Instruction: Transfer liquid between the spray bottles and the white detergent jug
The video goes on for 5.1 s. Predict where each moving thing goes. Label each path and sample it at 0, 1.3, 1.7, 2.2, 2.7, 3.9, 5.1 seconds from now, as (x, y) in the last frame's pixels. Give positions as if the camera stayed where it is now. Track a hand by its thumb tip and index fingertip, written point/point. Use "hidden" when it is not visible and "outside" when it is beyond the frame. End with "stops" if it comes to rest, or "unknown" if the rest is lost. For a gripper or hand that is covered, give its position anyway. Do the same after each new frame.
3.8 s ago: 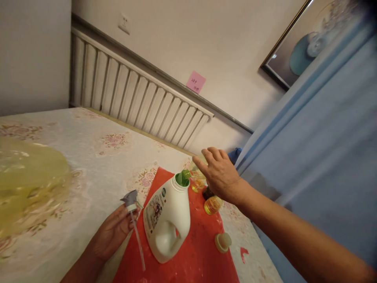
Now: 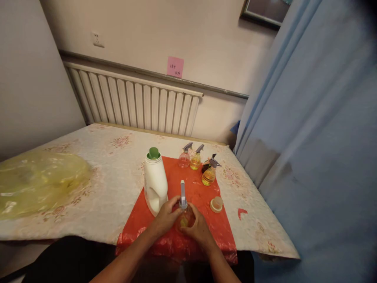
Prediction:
round clear spray bottle: (186, 218) (192, 212) (192, 214) (186, 217) (188, 217) (185, 219) hidden
gray spray head with white collar: (183, 197) (195, 196) (196, 200) (199, 197) (206, 191) (205, 195) (208, 196)
left hand: (185, 208)/(187, 201) (191, 208)/(197, 202) (190, 212)/(194, 199) (184, 235)/(182, 204) (186, 233)/(183, 205) (186, 233)/(181, 208) unknown
right hand: (183, 227)/(185, 202) (191, 209)/(192, 199) (191, 207)/(191, 204) (193, 203)/(194, 203) (203, 200)/(202, 197) (200, 201)/(201, 200) (201, 201)/(203, 198)

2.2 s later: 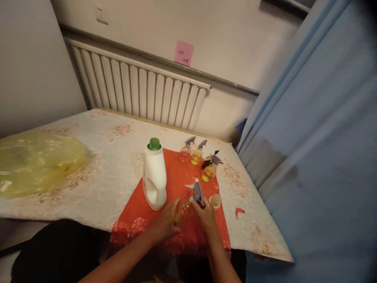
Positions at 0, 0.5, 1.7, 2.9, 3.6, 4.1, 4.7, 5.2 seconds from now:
round clear spray bottle: (183, 211) (186, 213) (182, 215) hidden (187, 218) (185, 215) (184, 216) (185, 210)
gray spray head with white collar: (198, 193) (206, 189) (206, 192) (209, 194) (210, 191) (211, 190) (210, 189) (210, 184)
right hand: (192, 199)/(193, 199) (202, 197)/(202, 194) (199, 199)/(200, 198) (201, 199)/(203, 195) (204, 200)/(205, 197) (205, 199)/(206, 197) (205, 200)/(204, 195) (195, 203)/(197, 191)

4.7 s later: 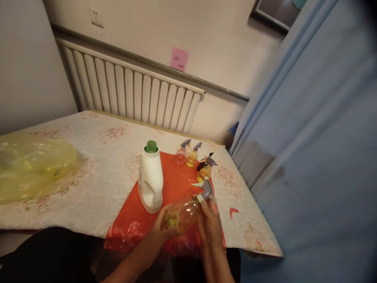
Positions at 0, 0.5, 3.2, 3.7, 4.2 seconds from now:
round clear spray bottle: (181, 217) (183, 210) (162, 152) stops
gray spray head with white collar: (206, 189) (206, 184) (162, 140) stops
right hand: (201, 200)/(200, 195) (192, 203)/(194, 192) (202, 170)/(209, 169) (204, 170)/(207, 170) (198, 175)/(201, 169)

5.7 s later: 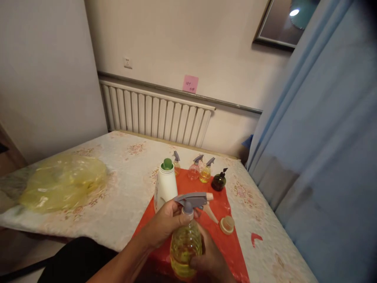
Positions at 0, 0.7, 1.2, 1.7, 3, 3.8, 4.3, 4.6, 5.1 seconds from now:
ribbed yellow spray bottle: (186, 248) (189, 248) (187, 252) (185, 251) (188, 247) (189, 245) (192, 220) (191, 193) (184, 174)
gray spray head with pink collar: (191, 201) (194, 200) (190, 206) (187, 204) (173, 163) (152, 162) (118, 171) (126, 177) (127, 190)
left hand: (194, 216)/(198, 203) (194, 216)/(193, 207) (193, 223)/(199, 212) (193, 227)/(192, 210) (178, 179)/(184, 171) (156, 174)/(162, 166) (118, 183)/(126, 173) (129, 187)/(133, 180) (127, 199)/(133, 190)
right hand: (191, 268)/(182, 227) (190, 268)/(184, 222) (188, 273)/(183, 225) (182, 271)/(182, 224) (187, 268)/(187, 221) (188, 266)/(188, 220) (190, 235)/(190, 201) (188, 204)/(190, 180) (181, 183)/(182, 167)

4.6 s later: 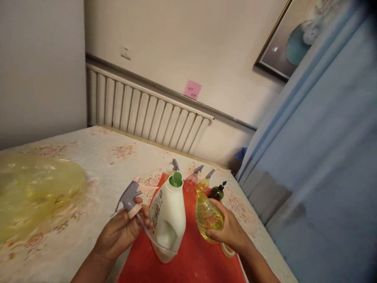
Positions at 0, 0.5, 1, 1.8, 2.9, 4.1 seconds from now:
ribbed yellow spray bottle: (209, 218) (199, 193) (197, 188) (196, 187) stops
gray spray head with pink collar: (130, 197) (123, 213) (127, 213) stops
left hand: (134, 212)/(140, 202) (125, 227)/(132, 212) (126, 228)/(136, 218) stops
right hand: (208, 233)/(205, 200) (197, 204)/(196, 183) (197, 200)/(194, 183) (198, 200)/(194, 179) (200, 198)/(198, 181) (200, 197)/(198, 182)

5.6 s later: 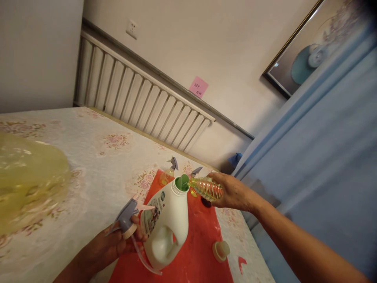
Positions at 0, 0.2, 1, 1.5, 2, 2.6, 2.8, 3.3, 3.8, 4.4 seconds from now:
ribbed yellow spray bottle: (207, 189) (207, 189) (207, 187) (206, 186) (205, 184) (205, 184) (205, 183) (203, 181) (203, 186) (215, 256)
gray spray head with pink collar: (127, 216) (127, 216) (127, 216) (126, 217) (127, 217) (128, 217) (128, 218) (128, 217) (128, 218) (168, 199)
left hand: (124, 232)/(136, 221) (124, 234)/(135, 223) (124, 233)/(136, 221) (123, 233)/(135, 222) (124, 232)/(136, 222) (123, 233)/(137, 221) (124, 233)/(138, 221) (123, 233)/(137, 222) (128, 234)/(139, 222) (181, 214)/(178, 199)
right hand: (212, 203)/(206, 183) (213, 202)/(206, 183) (213, 200)/(206, 178) (210, 198)/(206, 178) (214, 196)/(205, 174) (216, 191)/(204, 173) (216, 190)/(204, 175) (216, 188)/(203, 175) (214, 194)/(203, 178) (216, 279)/(214, 234)

